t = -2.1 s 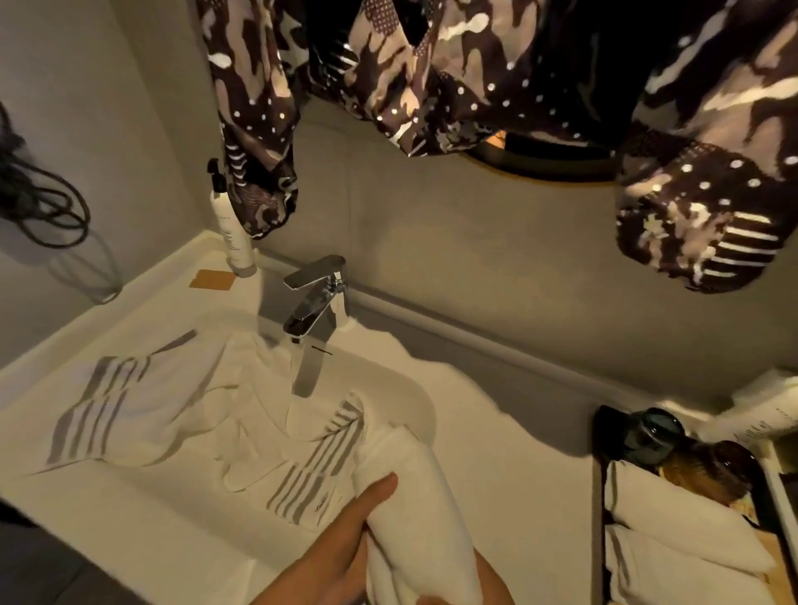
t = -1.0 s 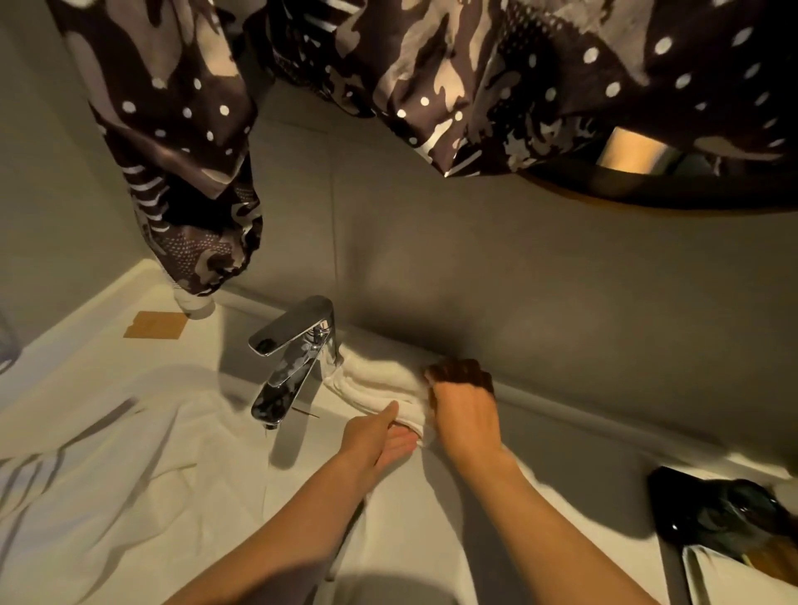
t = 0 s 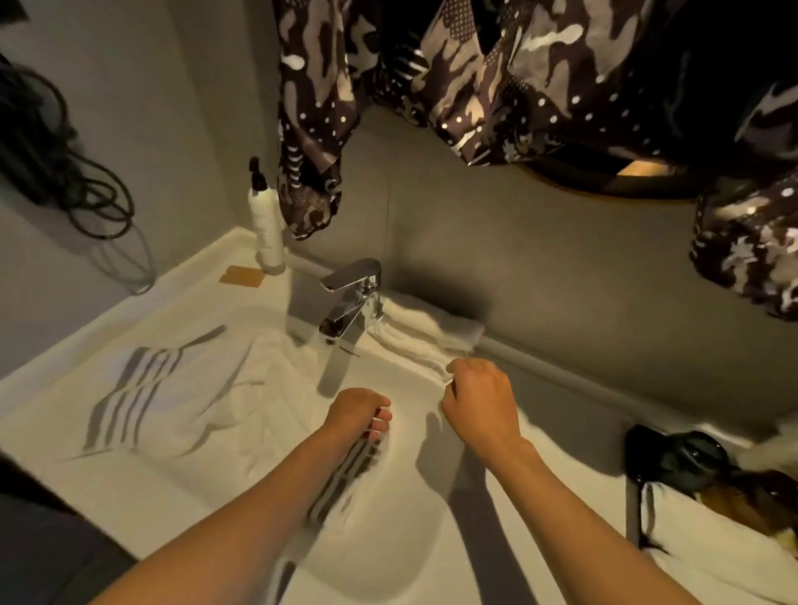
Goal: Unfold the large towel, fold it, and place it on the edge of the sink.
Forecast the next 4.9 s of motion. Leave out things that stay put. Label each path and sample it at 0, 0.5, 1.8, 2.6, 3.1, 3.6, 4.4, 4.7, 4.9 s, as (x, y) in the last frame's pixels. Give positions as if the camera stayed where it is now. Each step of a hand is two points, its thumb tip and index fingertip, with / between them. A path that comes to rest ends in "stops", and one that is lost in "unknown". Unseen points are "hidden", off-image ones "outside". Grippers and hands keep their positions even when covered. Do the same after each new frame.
white towel with grey stripes: (237, 405) (237, 405) (387, 496) outside outside outside outside outside outside
left hand: (384, 407)/(389, 409) (247, 484)/(249, 501) (235, 419)/(248, 419) (682, 405)/(712, 416) outside outside outside outside outside
right hand: (460, 389)/(456, 389) (342, 495)/(342, 495) (549, 463)/(571, 462) unknown

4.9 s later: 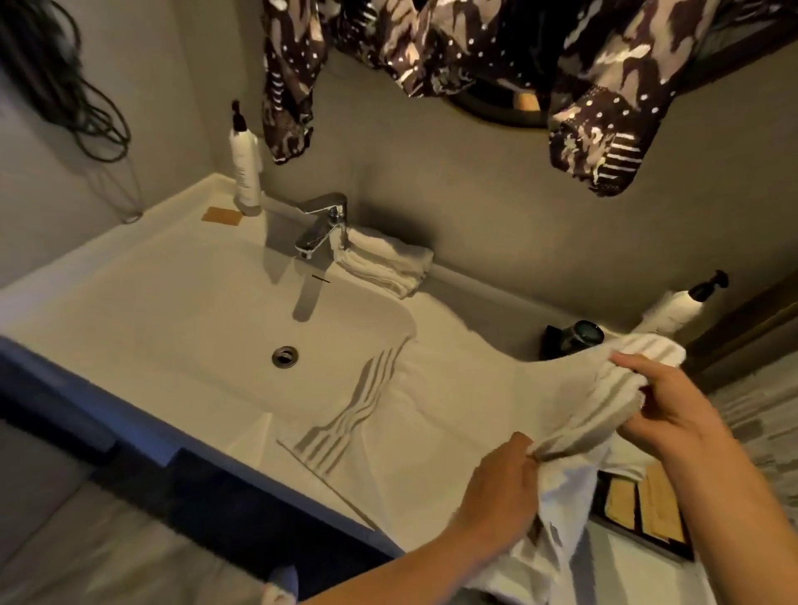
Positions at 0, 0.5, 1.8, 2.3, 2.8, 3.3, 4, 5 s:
white towel with grey stripes: (468, 430) (382, 438) (441, 445) (432, 433) (417, 429) (432, 448) (430, 456) (457, 418)
left hand: (527, 454)/(534, 464) (345, 412)/(333, 389) (373, 367)/(375, 390) (382, 369)/(386, 389) (384, 349)/(377, 361) (396, 469)/(414, 436) (321, 542)/(367, 529) (422, 362)/(431, 350)
right hand: (606, 355)/(598, 351) (370, 341)/(372, 359) (408, 351)/(415, 356) (436, 331)/(438, 334) (442, 406)/(462, 383) (477, 452)/(492, 429) outside/(471, 592) (523, 432)/(523, 413)

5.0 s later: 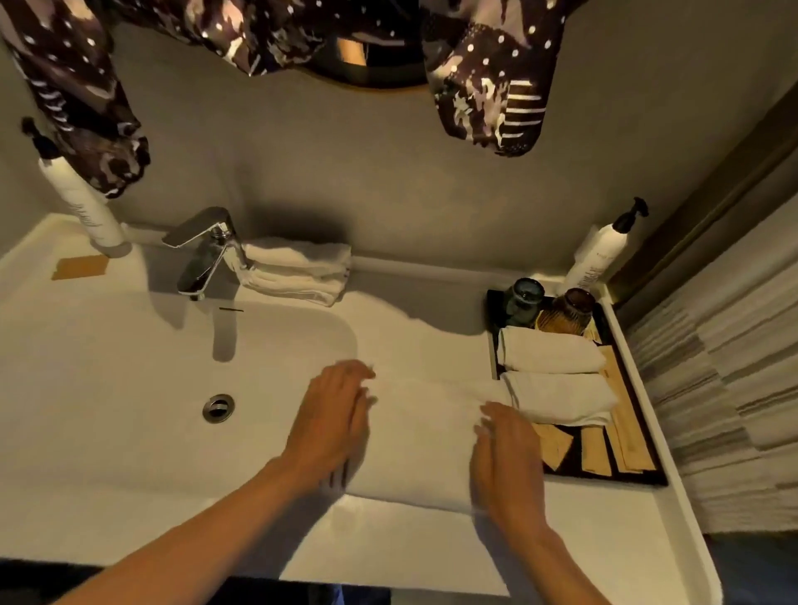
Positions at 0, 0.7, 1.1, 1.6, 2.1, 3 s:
white towel with grey stripes: (418, 439) (415, 455) (459, 507) (439, 489) (427, 473) (418, 453)
left hand: (364, 390)/(370, 372) (392, 483)/(406, 447) (451, 542)/(470, 501) (376, 445)/(396, 459) (408, 509)/(409, 462) (431, 446)/(427, 467)
right hand: (488, 430)/(484, 408) (482, 471)/(512, 469) (531, 521)/(532, 505) (412, 512)/(404, 516) (419, 544)/(427, 492) (408, 505)/(434, 462)

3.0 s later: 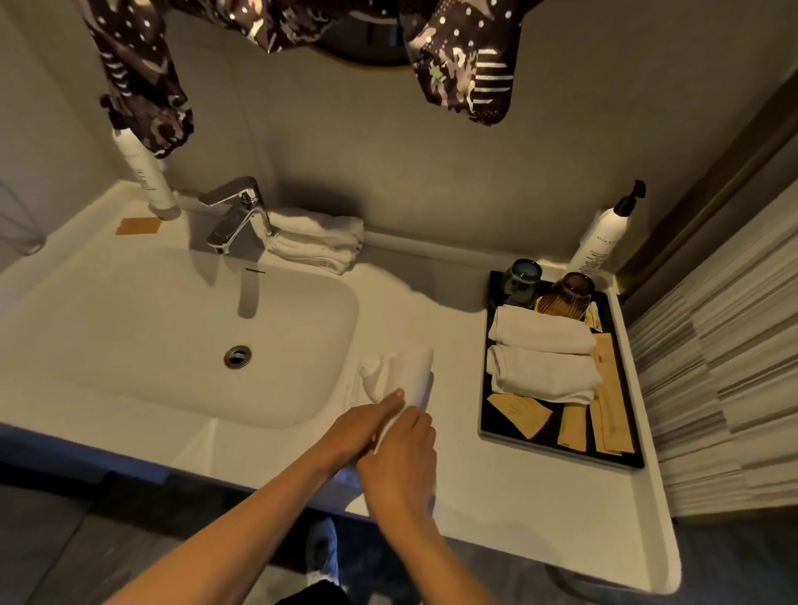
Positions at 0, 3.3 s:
white towel with grey stripes: (393, 399) (372, 342)
left hand: (402, 391)/(402, 416) (369, 320)/(369, 318)
right hand: (376, 441)/(407, 410) (374, 369)/(382, 353)

